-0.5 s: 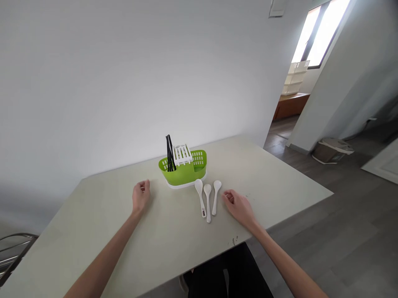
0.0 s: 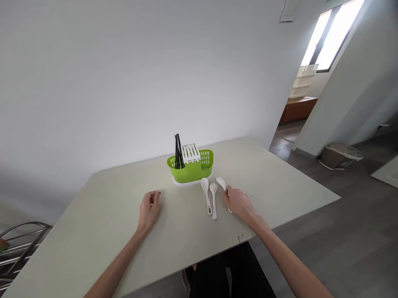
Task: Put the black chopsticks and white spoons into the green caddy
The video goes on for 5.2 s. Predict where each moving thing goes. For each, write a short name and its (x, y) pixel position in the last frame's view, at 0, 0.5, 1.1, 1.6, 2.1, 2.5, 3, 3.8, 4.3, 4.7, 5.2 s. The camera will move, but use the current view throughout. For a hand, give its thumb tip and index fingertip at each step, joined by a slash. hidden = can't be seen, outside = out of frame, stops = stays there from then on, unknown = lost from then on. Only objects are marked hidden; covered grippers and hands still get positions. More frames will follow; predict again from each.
white spoon: (224, 190) (195, 212) (167, 159) (172, 163) stops
white spoon: (214, 199) (214, 199) (214, 199) (214, 199) (215, 199) (214, 191) (172, 177) (171, 162) stops
white spoon with dark label: (206, 194) (206, 194) (206, 194) (206, 194) (206, 194) (206, 194) (206, 194) (206, 194) (206, 194) (186, 200) (156, 160)
left hand: (161, 192)/(161, 194) (192, 211)/(198, 212) (169, 159)/(165, 159) (171, 162)/(171, 160) (160, 153)/(160, 149) (180, 182)/(181, 176) (168, 181)/(172, 177) (172, 165)/(170, 163) (165, 165)/(162, 157) (181, 200)/(181, 197) (152, 165)/(149, 163)
right hand: (225, 193)/(225, 198) (203, 216)/(208, 221) (229, 190)/(226, 192) (228, 190)/(226, 192) (213, 194)/(217, 197) (215, 194)/(219, 201) (218, 188)/(216, 181) (227, 192)/(224, 188) (207, 194)/(210, 194) (195, 208)/(196, 212) (220, 195)/(219, 185)

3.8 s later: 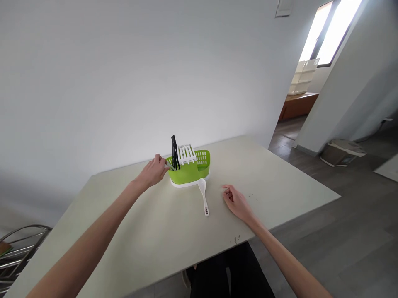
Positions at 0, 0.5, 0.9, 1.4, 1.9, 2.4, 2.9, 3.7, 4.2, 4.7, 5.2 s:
green utensil caddy: (188, 168) (188, 168) (188, 168) (188, 168) (188, 168) (188, 168) (188, 168) (189, 169) (197, 162) (217, 153) (218, 151)
white spoon: (167, 165) (201, 144) stops
white spoon with dark label: (203, 195) (203, 196) (181, 204) (149, 163) (169, 165) (168, 164) (201, 143) stops
left hand: (169, 167)/(167, 165) (160, 168)/(157, 159) (176, 203)/(176, 199) (145, 169)/(144, 166) (171, 166)/(167, 164) (172, 177)/(170, 160) (165, 177)/(169, 166) (161, 175)/(163, 157) (152, 213)/(147, 200) (152, 219)/(150, 204) (152, 216)/(150, 203)
right hand: (224, 193)/(222, 189) (204, 196)/(208, 196) (191, 211)/(192, 215) (217, 197)/(215, 186) (221, 200)/(217, 191) (221, 200)/(216, 192) (213, 195)/(208, 188) (206, 184)/(198, 170) (218, 175)/(209, 162) (236, 167)/(229, 153) (228, 189)/(228, 179)

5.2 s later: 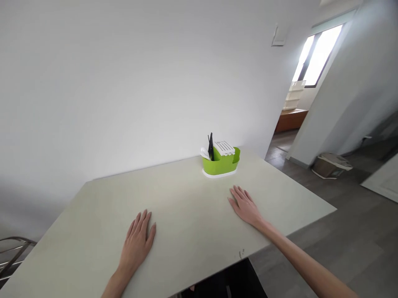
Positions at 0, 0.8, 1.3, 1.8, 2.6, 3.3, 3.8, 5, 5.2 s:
green utensil caddy: (221, 161) (221, 161) (221, 161) (221, 161) (221, 162) (194, 176) (185, 183) stops
bunch of black chopsticks: (211, 147) (211, 147) (211, 147) (211, 147) (211, 147) (211, 147) (170, 166) (78, 238) (76, 251)
left hand: (154, 227)/(151, 213) (154, 232)/(151, 216) (155, 231)/(151, 216) (154, 232)/(151, 216) (154, 233)/(152, 217) (152, 218)/(150, 206) (177, 151)/(167, 154) (103, 195)/(92, 204) (106, 209)/(98, 218)
right hand: (231, 200)/(230, 189) (229, 205)/(228, 193) (230, 205)/(229, 193) (230, 205)/(229, 193) (234, 179)/(232, 161) (208, 197)/(205, 177) (208, 213)/(205, 192) (215, 218)/(213, 200) (215, 218)/(213, 201)

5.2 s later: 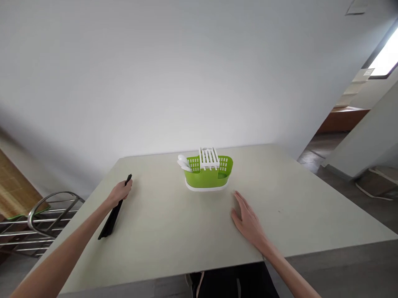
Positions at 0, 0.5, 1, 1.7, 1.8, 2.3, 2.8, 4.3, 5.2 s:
bunch of black chopsticks: (115, 209) (118, 217) (117, 214) stops
white spoon: (184, 165) (184, 165) (184, 165) hidden hidden hidden hidden (163, 154) (156, 204)
white spoon: (184, 164) (184, 164) (184, 164) hidden hidden hidden hidden (152, 156) (136, 209)
white spoon with dark label: (184, 161) (184, 161) (184, 161) hidden hidden hidden hidden (159, 163) (149, 205)
left hand: (135, 181)/(129, 187) (135, 188)/(134, 183) (141, 209)/(136, 196) (196, 167)/(192, 163) (196, 167)/(191, 165) (198, 173)/(192, 175) (193, 166)/(186, 169) (155, 142)/(154, 150) (160, 188)/(153, 192)
right hand: (235, 209)/(234, 192) (235, 210)/(234, 195) (232, 199)/(231, 182) (227, 190)/(224, 173) (227, 190)/(224, 173) (227, 190)/(223, 173) (227, 190)/(221, 175) (227, 191)/(221, 176) (226, 193)/(221, 178)

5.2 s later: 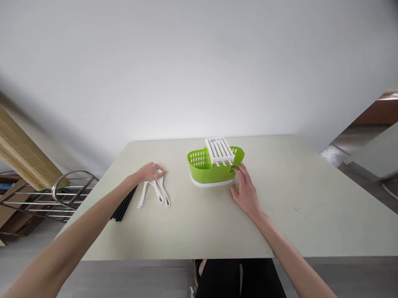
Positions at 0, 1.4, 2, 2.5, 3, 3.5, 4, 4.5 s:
green utensil caddy: (215, 166) (181, 155) (151, 155) (153, 152) stops
white spoon with dark label: (156, 190) (160, 196) (160, 196) (160, 196) (158, 191) (157, 202) stops
left hand: (167, 174)/(160, 177) (138, 203)/(139, 198) (139, 203)/(137, 200) (137, 196)/(135, 191) (169, 199)/(161, 200) (154, 195)/(151, 191) (129, 211)/(125, 206) (146, 222)/(141, 208)
right hand: (236, 184)/(233, 168) (196, 172)/(186, 159) (171, 176)/(160, 162) (223, 201)/(220, 185) (241, 205)/(238, 190) (244, 204)/(240, 190) (247, 204)/(241, 193) (249, 207)/(242, 198)

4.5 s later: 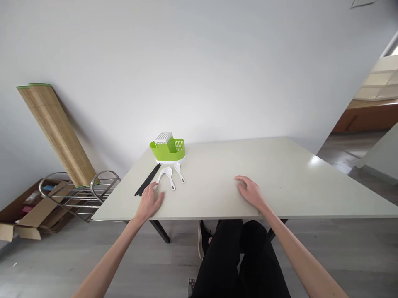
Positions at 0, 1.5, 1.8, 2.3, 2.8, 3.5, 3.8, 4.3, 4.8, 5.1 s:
bunch of black chopsticks: (147, 180) (146, 177) (167, 177) (201, 178) (202, 182) stops
white spoon: (179, 171) (179, 171) (179, 171) (179, 171) (179, 171) (176, 168) (176, 166) (225, 172) (241, 173) (242, 173)
white spoon: (160, 175) (160, 175) (160, 175) (160, 175) (160, 175) (168, 170) (169, 169) (225, 175) (239, 181) (239, 182)
white spoon with dark label: (170, 177) (170, 177) (170, 177) (170, 177) (170, 177) (172, 169) (172, 169) (225, 169) (233, 174) (235, 174)
left hand: (163, 193)/(159, 185) (139, 191)/(138, 187) (160, 191)/(159, 190) (192, 189)/(193, 187) (179, 180)/(172, 175) (181, 176)/(172, 171) (171, 179)/(171, 171) (212, 185)/(217, 174) (232, 184)/(233, 175) (238, 188)/(232, 176)
right hand: (239, 184)/(235, 179) (240, 184)/(235, 180) (240, 183)/(235, 179) (241, 184)/(235, 179) (240, 184)/(235, 179) (241, 183)/(235, 179) (241, 182)/(235, 178) (249, 179)/(246, 173) (259, 181)/(258, 174) (260, 181)/(258, 174)

